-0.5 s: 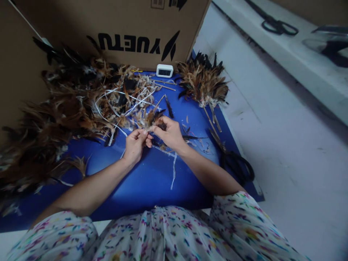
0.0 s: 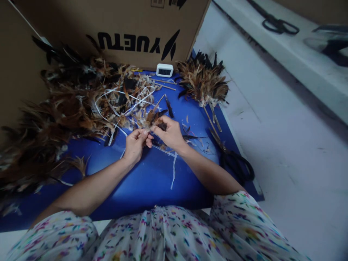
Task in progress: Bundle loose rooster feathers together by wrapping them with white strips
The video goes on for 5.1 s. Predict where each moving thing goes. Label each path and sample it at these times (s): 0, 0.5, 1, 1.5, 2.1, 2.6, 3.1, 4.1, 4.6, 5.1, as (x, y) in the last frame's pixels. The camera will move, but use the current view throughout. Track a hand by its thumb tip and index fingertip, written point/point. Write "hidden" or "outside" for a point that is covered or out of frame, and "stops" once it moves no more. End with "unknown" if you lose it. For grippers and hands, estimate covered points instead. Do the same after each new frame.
small bundle of brown rooster feathers: (154, 120) (154, 120) (154, 121) (151, 119) (157, 124) (168, 137) (167, 139) stops
left hand: (150, 131)/(149, 135) (150, 131)/(149, 135) (152, 132)/(150, 136) (150, 131)/(148, 135) (153, 134)/(152, 137) (158, 140)/(158, 145) stops
right hand: (153, 127)/(155, 126) (154, 127)/(155, 125) (152, 129)/(153, 128) (160, 118)/(156, 117) (176, 105)/(176, 104) (165, 118)/(166, 114) (156, 132)/(156, 128) (156, 137)/(156, 133) stops

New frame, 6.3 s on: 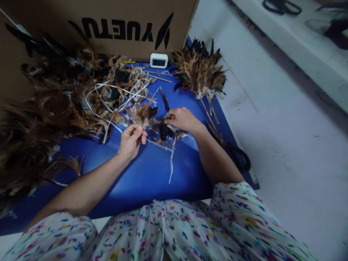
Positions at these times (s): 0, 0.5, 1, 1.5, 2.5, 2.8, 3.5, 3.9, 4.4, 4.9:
small bundle of brown rooster feathers: (144, 115) (143, 115) (147, 116) (158, 124) (159, 128) (161, 131) (163, 133) stops
left hand: (144, 127)/(142, 131) (144, 126)/(141, 130) (145, 128)/(143, 132) (151, 132)/(148, 135) (151, 134)/(151, 138) stops
right hand: (167, 121)/(167, 121) (160, 122)/(160, 121) (161, 118)/(160, 118) (160, 115)/(161, 112) (160, 112)/(165, 112) (158, 115)/(165, 115) (154, 134)/(156, 129) stops

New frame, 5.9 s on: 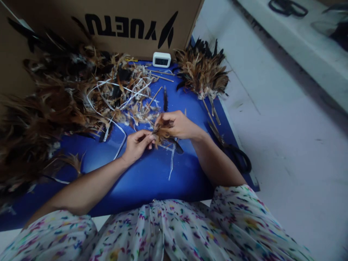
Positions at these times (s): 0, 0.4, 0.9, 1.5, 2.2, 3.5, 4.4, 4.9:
small bundle of brown rooster feathers: (163, 134) (163, 134) (163, 134) (163, 134) (163, 137) (153, 121) (158, 122) (160, 124)
left hand: (154, 136)/(154, 140) (154, 136)/(154, 139) (154, 136)/(153, 140) (154, 135)/(153, 139) (156, 135)/(154, 140) (146, 128)/(144, 131) (149, 131)/(150, 133) (151, 134)/(152, 138)
right hand: (155, 136)/(158, 130) (155, 136)/(157, 130) (155, 136)/(158, 131) (155, 136)/(158, 131) (155, 137)/(159, 133) (148, 138)/(150, 132) (146, 129)/(153, 130) (149, 134)/(153, 134)

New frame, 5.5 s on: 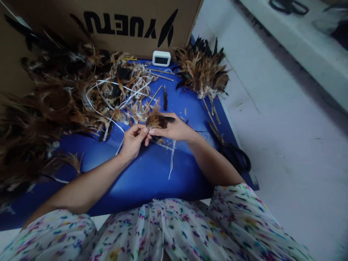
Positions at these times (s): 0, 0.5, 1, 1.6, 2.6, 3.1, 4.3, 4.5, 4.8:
small bundle of brown rooster feathers: (157, 120) (156, 119) (164, 129) (171, 145) (176, 155) (176, 155) (147, 115) stops
broad black feather: (156, 138) (156, 138) (156, 138) (156, 138) (156, 138) (156, 138) (169, 140) (163, 147) (161, 149)
left hand: (150, 129)/(147, 132) (149, 129)/(146, 131) (153, 135)/(152, 137) (158, 143)/(159, 146) (162, 150)/(162, 153) (163, 151)/(163, 154) (148, 128)/(146, 130) (147, 127)/(144, 130) (147, 125)/(144, 129)
right hand: (148, 133)/(151, 128) (158, 123)/(156, 123) (161, 126)/(161, 127) (165, 120)/(164, 121) (169, 119)/(167, 121) (159, 118)/(152, 114) (168, 119)/(166, 115) (170, 126)/(167, 120) (170, 123)/(170, 120)

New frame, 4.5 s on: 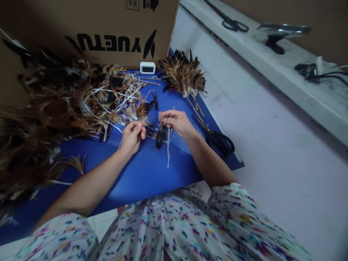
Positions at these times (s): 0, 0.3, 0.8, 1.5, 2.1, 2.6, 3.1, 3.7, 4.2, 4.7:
small bundle of brown rooster feathers: (142, 112) (142, 111) (143, 111) (149, 115) (156, 119) (156, 118) (156, 119) (157, 119) (156, 119) (149, 123)
left hand: (144, 122)/(141, 127) (143, 121)/(141, 126) (144, 121)/(142, 126) (149, 125)/(146, 128) (151, 128)/(149, 129) (152, 128)/(150, 130) (153, 128)/(150, 130) (153, 129)/(151, 131) (152, 129)/(151, 131) (153, 130)/(148, 134)
right hand: (163, 121)/(160, 116) (162, 118)/(162, 116) (167, 115)/(166, 116) (160, 123)/(161, 121) (158, 125)/(157, 125) (159, 125)/(156, 126) (159, 126)/(156, 127) (159, 126)/(157, 127) (156, 128)/(154, 129) (167, 117)/(164, 120)

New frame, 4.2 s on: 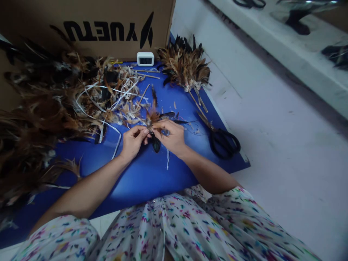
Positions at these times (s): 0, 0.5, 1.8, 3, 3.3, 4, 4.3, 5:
small bundle of brown rooster feathers: (154, 118) (146, 123) (112, 114) (173, 98) (171, 78) (152, 26) outside (166, 97)
small reddish-brown feather: hidden hidden hidden hidden hidden (160, 101) (164, 93) (185, 95)
left hand: (149, 130)/(148, 132) (149, 132)/(145, 135) (124, 126)/(120, 132) (167, 116)/(167, 117) (164, 97)/(167, 103) unknown
right hand: (154, 128)/(152, 130) (165, 117)/(163, 120) (143, 121)/(140, 120) unknown

